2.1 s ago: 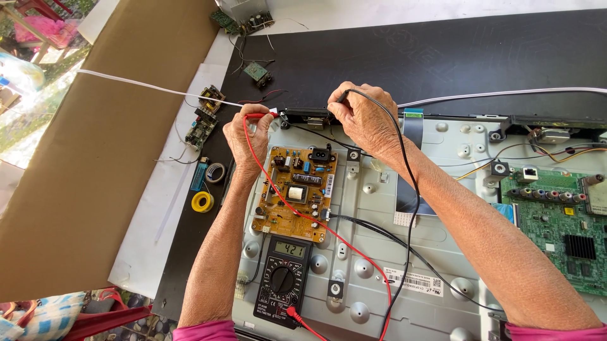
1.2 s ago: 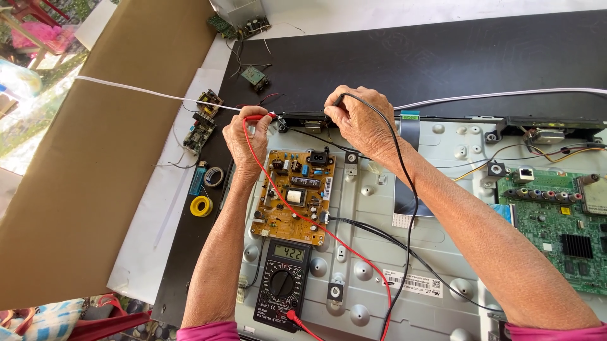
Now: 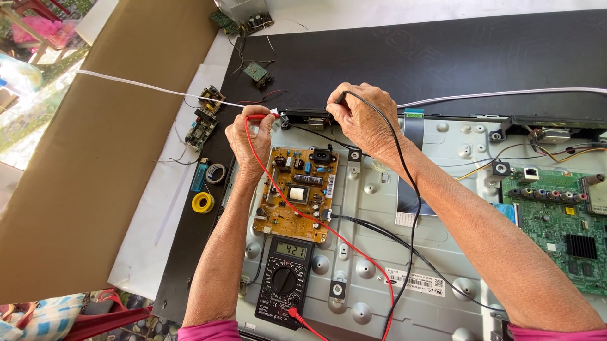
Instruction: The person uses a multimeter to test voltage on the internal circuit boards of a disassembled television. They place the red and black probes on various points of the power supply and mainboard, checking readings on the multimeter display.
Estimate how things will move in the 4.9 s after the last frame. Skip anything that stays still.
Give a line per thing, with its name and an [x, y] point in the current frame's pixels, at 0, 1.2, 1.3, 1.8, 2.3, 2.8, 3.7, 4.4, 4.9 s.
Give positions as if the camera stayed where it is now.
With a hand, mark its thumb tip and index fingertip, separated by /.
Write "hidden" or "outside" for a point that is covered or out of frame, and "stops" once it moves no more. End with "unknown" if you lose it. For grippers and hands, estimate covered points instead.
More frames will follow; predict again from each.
black multimeter probe: [340, 98] [336, 100] [335, 101] [329, 116] [331, 114] stops
right hand: [332, 105]/[336, 105] [326, 104]/[331, 105] [325, 105]/[331, 106] [321, 116]/[328, 117] stops

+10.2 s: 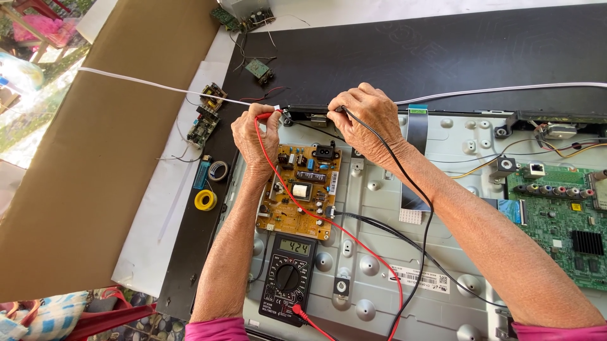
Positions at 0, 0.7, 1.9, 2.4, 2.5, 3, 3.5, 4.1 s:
red multimeter probe: [268, 115] [268, 117] [226, 134] [133, 229] [98, 278] [196, 305] [258, 322] [289, 315]
black multimeter probe: [340, 109] [339, 109] [384, 106] [481, 182] [498, 200] outside [388, 328] [400, 294]
left hand: [281, 110]/[273, 111] [281, 111]/[273, 112] [228, 132]/[221, 131] [115, 244]/[135, 236] [89, 284]/[109, 289] outside [270, 321]/[268, 314] [299, 313]/[292, 305]
right hand: [329, 110]/[336, 109] [331, 109]/[336, 109] [357, 99]/[368, 103] [448, 176]/[456, 168] [463, 195]/[470, 185] outside [376, 333]/[375, 324] [397, 303]/[393, 293]

